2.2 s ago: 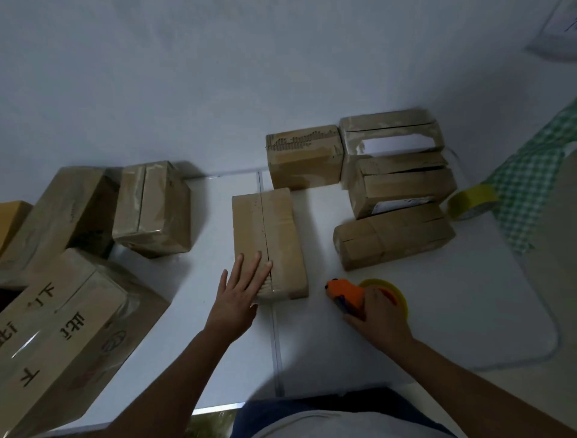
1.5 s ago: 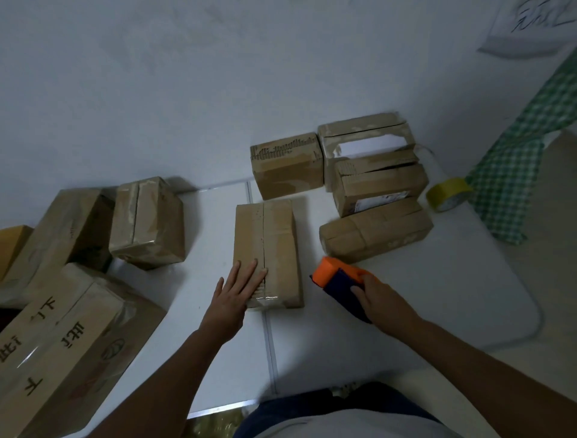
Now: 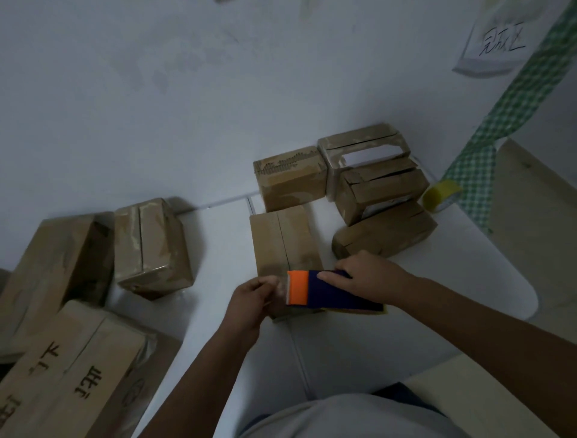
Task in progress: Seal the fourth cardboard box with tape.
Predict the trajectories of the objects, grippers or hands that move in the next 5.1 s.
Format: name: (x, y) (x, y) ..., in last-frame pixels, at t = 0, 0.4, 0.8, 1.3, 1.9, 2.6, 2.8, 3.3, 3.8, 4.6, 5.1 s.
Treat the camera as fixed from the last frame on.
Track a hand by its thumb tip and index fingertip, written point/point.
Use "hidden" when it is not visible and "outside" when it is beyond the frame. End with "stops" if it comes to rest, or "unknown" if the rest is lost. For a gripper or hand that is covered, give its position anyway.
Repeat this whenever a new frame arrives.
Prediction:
orange and blue tape dispenser: (334, 291) (373, 284) (372, 282) (365, 288) (342, 308) (342, 309) (348, 311) (366, 310) (361, 305) (381, 291) (382, 295)
wide plain cardboard box: (287, 257) (287, 257) (287, 257) (287, 257) (277, 257) (278, 256) (279, 254) (277, 260) (272, 267) stops
left hand: (274, 283)/(281, 284) (246, 304)/(248, 304) (250, 310)/(251, 309) (265, 302)/(250, 305) (244, 294)/(235, 293) (291, 293)/(300, 269) (291, 292)/(299, 269) (293, 296)/(296, 271) (302, 306)/(308, 292) (304, 304)/(306, 283) (299, 301)/(305, 280)
right hand: (318, 273)/(342, 285) (354, 268)/(384, 274) (350, 270)/(386, 269) (343, 276)/(377, 276) (326, 293)/(355, 302) (328, 291)/(358, 303) (335, 294)/(364, 304) (349, 294)/(380, 300) (350, 298)/(369, 293) (370, 297)/(377, 293) (320, 294)/(317, 301)

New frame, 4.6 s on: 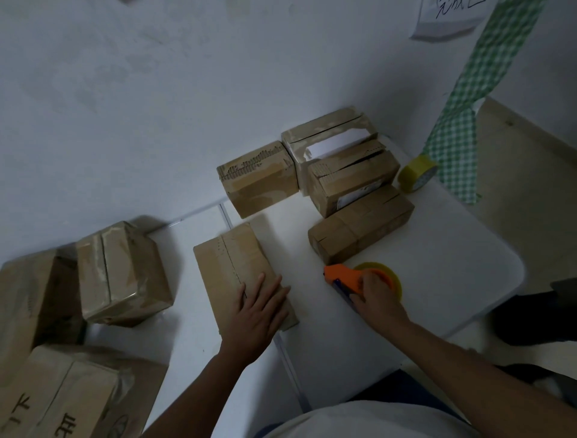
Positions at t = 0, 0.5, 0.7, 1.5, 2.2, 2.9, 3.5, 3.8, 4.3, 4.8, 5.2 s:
left hand: (282, 312)/(284, 288) (276, 310)/(280, 287) (279, 318)/(280, 292) (279, 336)/(271, 294) (281, 343)/(272, 296) (273, 348)/(272, 298) (202, 352)/(230, 354) (213, 348)/(219, 350) (225, 342)/(228, 341) (230, 330)/(232, 322) (222, 344)/(234, 342)
right hand: (352, 293)/(359, 287) (299, 298)/(297, 306) (309, 299)/(307, 303) (308, 295)/(307, 300) (310, 303)/(295, 288) (289, 325)/(292, 301) (252, 340)/(239, 314) (256, 339)/(244, 315) (255, 338)/(243, 314) (256, 339)/(240, 313) (254, 338)/(239, 312)

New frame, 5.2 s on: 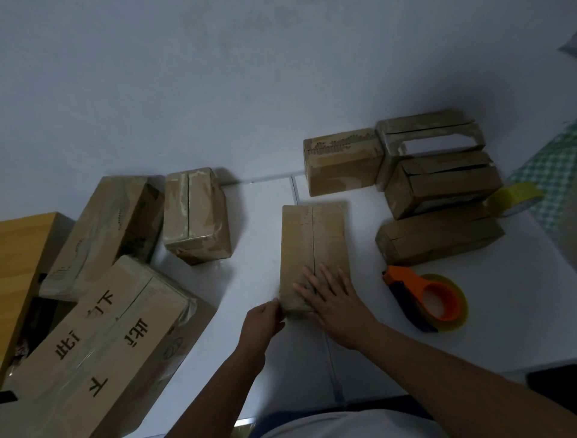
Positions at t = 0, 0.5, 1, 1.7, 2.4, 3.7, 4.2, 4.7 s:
orange and blue tape dispenser: (426, 299) (426, 299) (426, 299) (426, 299) (425, 295) (395, 287) (387, 288) (401, 288)
wide plain cardboard box: (315, 259) (315, 259) (298, 266) (306, 259) (310, 250) (331, 234) stops
left hand: (277, 306)/(288, 307) (285, 312)/(281, 292) (324, 276)/(302, 237) (303, 294)/(299, 263) (332, 308)/(326, 267) (353, 261)/(361, 266) (338, 263)/(344, 270) (287, 264)/(294, 264)
right hand: (309, 310)/(299, 282) (307, 312)/(299, 282) (332, 272)/(336, 253) (349, 260)/(359, 239) (405, 299)/(426, 296) (393, 265)/(407, 286) (382, 264)/(394, 281) (388, 271)/(418, 283)

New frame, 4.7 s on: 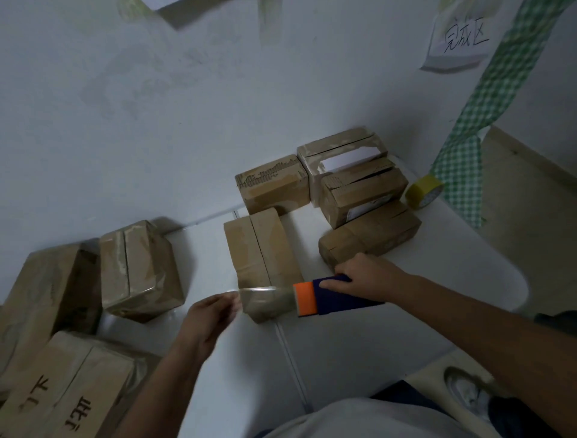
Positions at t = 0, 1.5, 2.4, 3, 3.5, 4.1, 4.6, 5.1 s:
orange and blue tape dispenser: (335, 294) (317, 308) (319, 312) (344, 312) (341, 306) (362, 291) (362, 299) (362, 299)
wide plain cardboard box: (262, 264) (258, 263) (257, 259) (255, 262) (246, 275) stops
left hand: (231, 297)/(238, 297) (226, 299)/(215, 299) (280, 293)/(283, 266) (278, 294)/(278, 267) (285, 305)/(290, 301) (286, 302)/(289, 299) (286, 302)/(287, 298) (270, 296)/(275, 282)
right hand: (320, 282)/(350, 285) (305, 296)/(332, 303) (308, 298)/(333, 307) (329, 298)/(358, 306) (330, 302)/(347, 293) (348, 283)/(362, 279) (304, 301)/(303, 294) (307, 301)/(304, 305)

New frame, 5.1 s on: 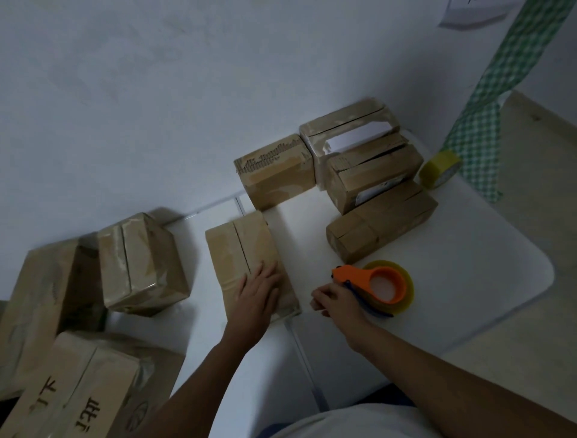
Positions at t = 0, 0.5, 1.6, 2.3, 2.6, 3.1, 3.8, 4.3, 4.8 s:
wide plain cardboard box: (251, 269) (251, 270) (249, 270) (254, 273) (262, 273) (259, 276) (263, 274) stops
left hand: (276, 289)/(281, 274) (289, 310)/(279, 281) (284, 324)/(277, 280) (287, 330)/(282, 284) (283, 337)/(287, 290) (204, 303)/(205, 294) (224, 335)/(230, 334) (232, 326)/(241, 326) (233, 317)/(237, 315)
right hand: (315, 292)/(313, 297) (316, 294)/(314, 299) (295, 286)/(295, 292) (303, 314)/(287, 293) (294, 321)/(301, 306) (272, 327)/(263, 291) (263, 329)/(248, 307) (265, 329)/(250, 308) (266, 327)/(245, 305)

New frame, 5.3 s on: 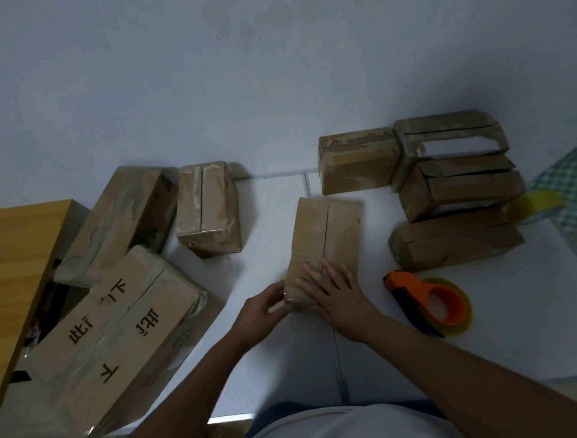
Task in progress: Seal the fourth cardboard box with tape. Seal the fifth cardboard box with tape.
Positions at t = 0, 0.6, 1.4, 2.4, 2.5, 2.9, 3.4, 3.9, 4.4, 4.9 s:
orange and blue tape dispenser: (429, 303) (429, 303) (429, 303) (477, 289) (502, 279) (525, 262) (436, 290) (430, 290) (431, 288) (438, 285)
wide plain cardboard box: (324, 254) (323, 253) (262, 210) stops
long narrow cardboard box: (455, 239) (455, 239) (455, 239) (455, 239) (455, 239) (456, 243) (410, 301) (415, 303) stops
left hand: (293, 305)/(291, 283) (298, 307)/(292, 268) (282, 255)/(292, 223) (399, 271)/(391, 239) (420, 266)/(405, 230) (413, 263)/(409, 229) (361, 311)/(363, 269) (365, 269)/(372, 272) (379, 267)/(381, 272) (371, 262)/(377, 265)
right hand: (315, 303)/(302, 278) (315, 303)/(300, 277) (371, 289)/(374, 265) (489, 292)/(495, 306) (509, 274)/(530, 294) (527, 247)/(544, 276) (430, 268)/(438, 288) (427, 266)/(430, 284) (425, 267)/(427, 284) (428, 269)/(441, 282)

